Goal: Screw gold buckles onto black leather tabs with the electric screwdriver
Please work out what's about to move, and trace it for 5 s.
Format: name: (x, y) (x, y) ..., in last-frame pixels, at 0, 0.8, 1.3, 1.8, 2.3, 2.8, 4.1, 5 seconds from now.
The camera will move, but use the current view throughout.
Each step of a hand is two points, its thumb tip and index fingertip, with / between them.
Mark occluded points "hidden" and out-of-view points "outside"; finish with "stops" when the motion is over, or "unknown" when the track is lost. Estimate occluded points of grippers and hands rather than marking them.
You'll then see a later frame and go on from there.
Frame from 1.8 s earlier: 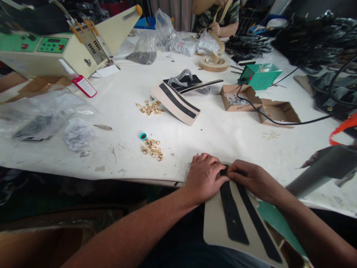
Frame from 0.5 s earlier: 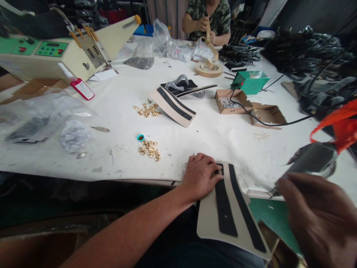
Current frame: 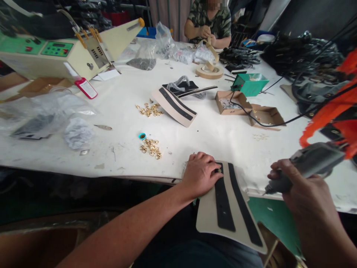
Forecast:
beige and black leather panel: (229, 208) (230, 214) (230, 213) (228, 212) (225, 204) (218, 194) (213, 196) (162, 209)
gray electric screwdriver: (304, 167) (265, 151) (268, 153) (266, 155) (247, 149) (320, 183) hidden hidden
left hand: (223, 175)/(221, 168) (223, 175)/(221, 168) (224, 174)/(221, 169) (222, 172)/(220, 168) (222, 174)/(220, 167) (220, 174)/(221, 169) (178, 189)/(197, 173) (149, 195)/(157, 187)
right hand: (280, 162)/(279, 166) (231, 152)/(238, 161) (227, 157)/(234, 161) (224, 159)/(233, 164) (225, 159)/(231, 162) (328, 177)/(302, 175) (227, 199)/(222, 195) (158, 162)/(157, 164)

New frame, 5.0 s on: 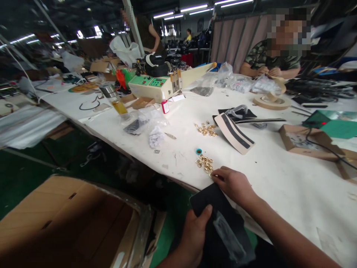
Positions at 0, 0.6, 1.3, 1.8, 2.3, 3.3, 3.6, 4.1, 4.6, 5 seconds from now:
beige and black leather panel: (220, 225) (224, 232) (266, 245) (298, 264) outside outside outside outside (294, 257) (294, 249)
gold buckle: (211, 174) (227, 178) (268, 232) (305, 254) (304, 248) hidden hidden hidden hidden hidden
left hand: (211, 204)/(212, 200) (214, 209)/(215, 205) (263, 241)/(260, 244) outside/(300, 264) outside (318, 235)/(293, 199) (295, 222)/(287, 199) (286, 217)/(284, 198) (288, 222)/(297, 215) (285, 222)/(294, 213)
right hand: (215, 176)/(212, 177) (229, 179)/(229, 182) (273, 240)/(270, 241) (314, 263)/(309, 264) outside/(319, 257) (339, 248)/(306, 233) (308, 226)/(309, 239) (300, 222)/(296, 224) (302, 219)/(303, 221) (347, 193)/(355, 194)

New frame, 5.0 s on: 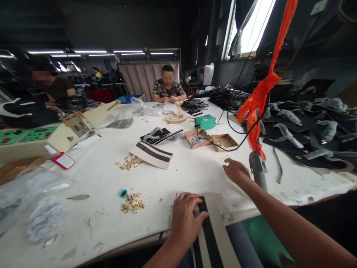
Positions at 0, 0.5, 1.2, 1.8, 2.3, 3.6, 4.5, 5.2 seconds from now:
beige and black leather panel: (212, 234) (210, 217) (210, 221) (220, 257) (220, 260) (221, 256) (221, 259) (222, 259)
gray electric screwdriver: (259, 173) (259, 173) (259, 173) (259, 173) (259, 173) hidden (221, 176) (220, 181)
left hand: (204, 214)/(203, 203) (205, 218)/(202, 206) (208, 220)/(203, 207) (210, 217)/(205, 203) (210, 212)/(205, 204) (212, 216)/(205, 205) (212, 216)/(206, 206) (210, 213)/(206, 205)
right hand: (221, 165)/(224, 162) (224, 166)/(224, 168) (223, 168)/(224, 174) (209, 205)/(211, 210) (206, 206)/(210, 211) unknown

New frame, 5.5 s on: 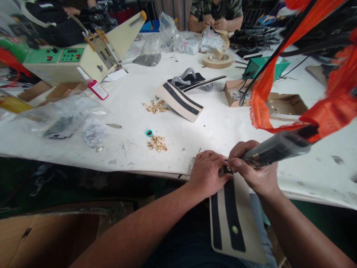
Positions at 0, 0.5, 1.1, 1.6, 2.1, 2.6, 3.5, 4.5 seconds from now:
beige and black leather panel: (234, 214) (235, 214) (237, 214) (237, 213) (235, 208) (235, 206) (225, 204) (226, 218)
gray electric screwdriver: (273, 150) (282, 148) (287, 151) (279, 149) (326, 150) (327, 167) stops
left hand: (229, 172)/(230, 167) (234, 176)/(232, 167) (234, 172)/(231, 168) (234, 171)/(231, 167) (237, 179)/(231, 162) (232, 178)/(229, 156) (211, 170)/(217, 156) (211, 194)/(216, 181)
right hand: (229, 160)/(236, 160) (236, 160)/(240, 159) (237, 160)/(244, 161) (237, 156)/(243, 159) (322, 147)/(299, 151) (298, 184)/(352, 178) (231, 187)/(224, 179) (245, 234)/(231, 229)

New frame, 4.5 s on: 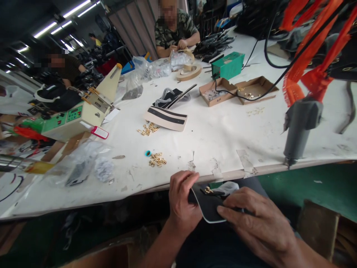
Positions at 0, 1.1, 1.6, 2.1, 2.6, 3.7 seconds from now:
beige and black leather panel: (215, 204) (239, 196) (236, 196) (232, 196) (232, 198) (234, 199)
gray electric screwdriver: (299, 132) (300, 129) (267, 134) (232, 134) (229, 135) (220, 148)
left hand: (203, 188)/(200, 175) (225, 169)/(222, 161) (228, 170)/(221, 160) stops
right hand: (233, 212)/(217, 210) (278, 134)/(292, 129) (244, 140)/(247, 141) (213, 144)/(221, 144) (211, 146)/(218, 147) (209, 153)/(219, 154)

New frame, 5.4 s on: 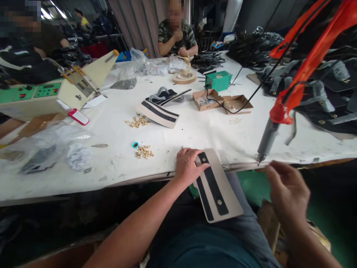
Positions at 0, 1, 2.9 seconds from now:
beige and black leather panel: (215, 186) (201, 161) (206, 171)
gold buckle: hidden (199, 142) (202, 152)
left hand: (208, 165)/(203, 153) (203, 155)/(206, 156) (204, 166)/(208, 157)
right hand: (263, 166)/(268, 161) (233, 149)/(222, 151) (208, 158)/(203, 156)

